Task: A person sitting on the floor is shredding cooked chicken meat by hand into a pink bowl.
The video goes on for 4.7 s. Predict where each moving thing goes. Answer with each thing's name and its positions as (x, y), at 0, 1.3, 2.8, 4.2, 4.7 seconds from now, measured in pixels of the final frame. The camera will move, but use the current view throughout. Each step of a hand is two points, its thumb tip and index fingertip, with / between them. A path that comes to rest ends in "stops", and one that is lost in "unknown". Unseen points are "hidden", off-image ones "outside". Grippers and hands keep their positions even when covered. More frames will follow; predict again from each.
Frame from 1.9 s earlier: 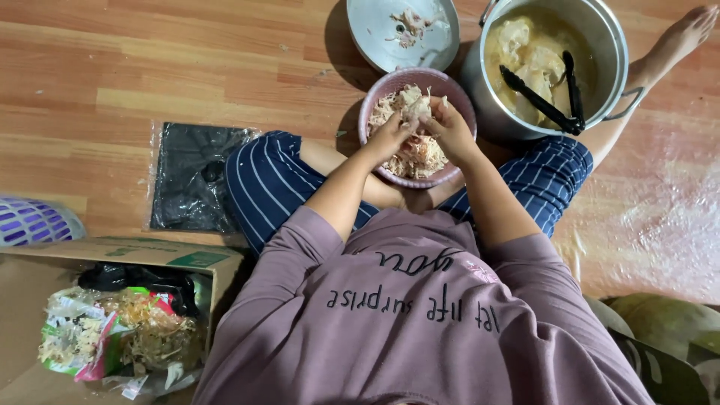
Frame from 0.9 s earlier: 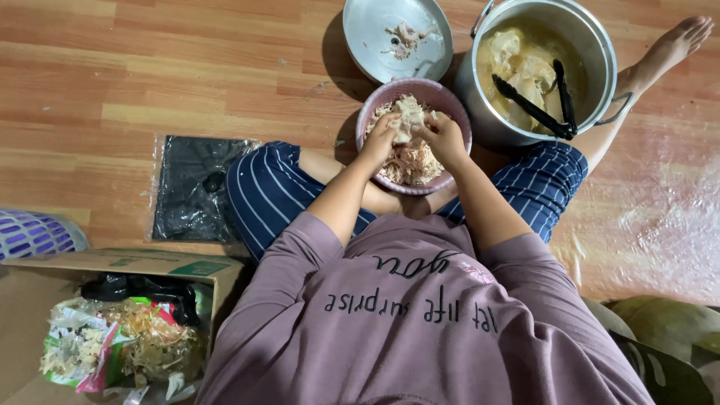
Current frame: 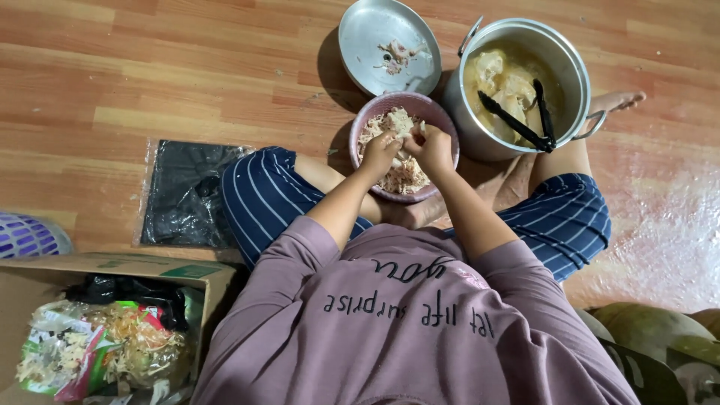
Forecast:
right hand: (406, 143)/(411, 138) (407, 142)/(407, 138) (408, 145)/(409, 143) (421, 141)/(419, 139) (418, 144)/(415, 128)

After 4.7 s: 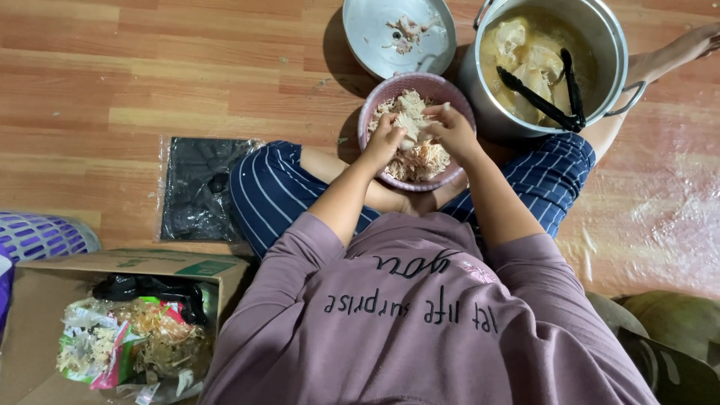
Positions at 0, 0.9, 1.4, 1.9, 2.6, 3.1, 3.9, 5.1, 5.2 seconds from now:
piece of cooked chicken: (407, 134) (406, 133) (407, 134) (405, 130) (396, 124) (400, 125) stops
right hand: (428, 128)/(426, 112) (417, 127)/(416, 125) (426, 119)/(425, 120) (426, 124)/(421, 117) (424, 121)/(422, 115) (410, 130)/(412, 124) (417, 128)/(420, 121) (414, 127)/(414, 124) (413, 124)/(414, 124)

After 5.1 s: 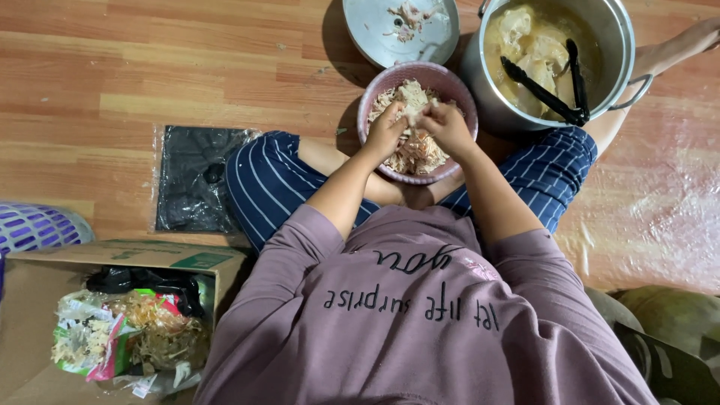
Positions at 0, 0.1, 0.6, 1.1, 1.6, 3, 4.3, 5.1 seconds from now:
left hand: (406, 116)/(409, 110) (406, 122)/(408, 112) (405, 124)/(407, 112) (407, 131)/(408, 118) (402, 118)/(407, 115) (410, 130)/(407, 115) (408, 126)/(404, 111) (413, 125)/(406, 107)
right hand: (417, 124)/(417, 120) (416, 120)/(417, 120) (423, 119)/(424, 118) (438, 109)/(437, 110) (421, 118)/(426, 117) (417, 128)/(419, 125) (424, 117)/(428, 120) (420, 127)/(429, 129)

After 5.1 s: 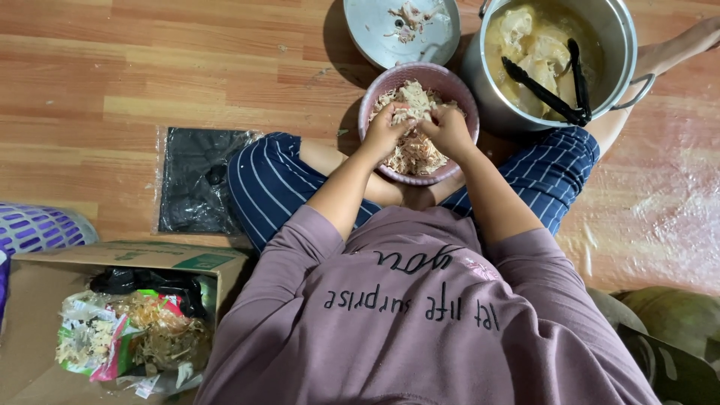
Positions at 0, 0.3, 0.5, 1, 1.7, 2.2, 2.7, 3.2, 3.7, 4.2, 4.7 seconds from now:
piece of cooked chicken: (406, 117) (403, 116) (404, 119) (397, 114) (409, 121) (394, 122) (399, 119) (405, 122) (395, 116) (399, 115) (385, 113)
left hand: (414, 124)/(407, 106) (409, 123)/(406, 106) (410, 126)/(407, 110) (408, 123)/(391, 104) (414, 123)/(410, 122) (394, 120)/(400, 117) (405, 118)/(405, 116) (405, 120)/(407, 118) (399, 120)/(399, 111) (406, 114)/(405, 114) (387, 121)/(382, 102)
right hand: (421, 126)/(429, 129) (421, 127)/(428, 131) (422, 123)/(428, 128) (432, 120)/(429, 108) (419, 125)/(421, 124) (446, 101)/(443, 100) (437, 107)/(435, 108) (415, 128)/(417, 125) (434, 122)/(430, 101) (426, 117)/(425, 112) (421, 148)/(420, 139)

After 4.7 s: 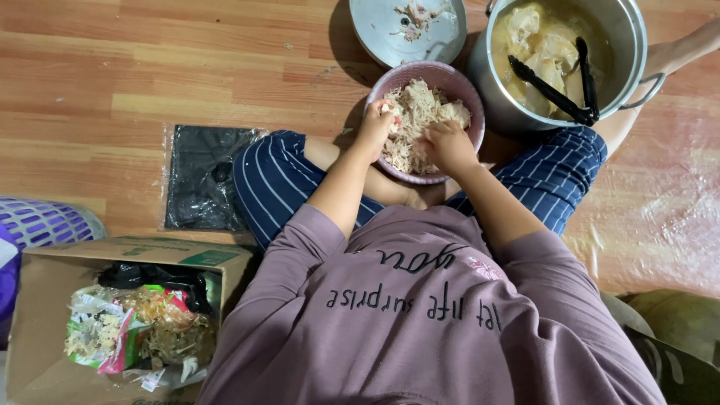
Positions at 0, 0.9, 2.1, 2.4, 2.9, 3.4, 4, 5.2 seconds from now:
piece of cooked chicken: (389, 110) (418, 106) (418, 107) (430, 104) (430, 105) (430, 110) (414, 114) (418, 108)
left hand: (391, 118)/(386, 100) (422, 107)/(417, 98) (425, 106)/(422, 104) (431, 106)/(426, 101) (426, 110)/(429, 101) (427, 114)/(430, 105) (424, 112)/(420, 105) (422, 108)/(412, 100)
right hand: (424, 145)/(424, 136) (466, 97)/(466, 93) (455, 101)/(446, 98) (441, 107)/(440, 106) (444, 107)/(444, 105) (441, 113)/(441, 106) (461, 105)/(453, 98) (463, 108)/(459, 93)

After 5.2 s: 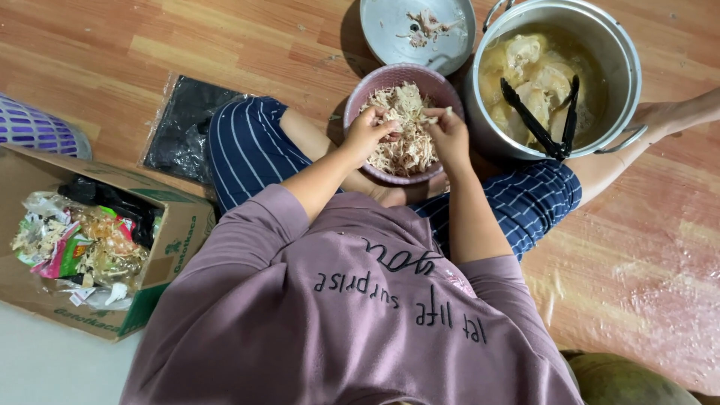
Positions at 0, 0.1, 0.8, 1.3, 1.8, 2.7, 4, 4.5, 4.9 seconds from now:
piece of cooked chicken: (388, 120) (394, 124) (397, 129) (397, 126) (397, 129) (405, 131) (398, 125) (440, 117) (446, 121)
left hand: (390, 120)/(385, 111) (397, 123)/(390, 117) (395, 129)/(397, 123) (390, 125)/(390, 118) (395, 131)/(396, 118) (402, 130)/(399, 121) (392, 134)/(387, 109) (385, 123)/(378, 99) (368, 118)/(382, 106)
right hand: (427, 129)/(425, 113) (411, 133)/(408, 124) (412, 131)/(409, 128) (401, 134)/(404, 130) (406, 131)/(410, 124) (402, 140)/(409, 136) (411, 131)/(411, 130) (432, 123)/(427, 125) (428, 135)/(430, 128)

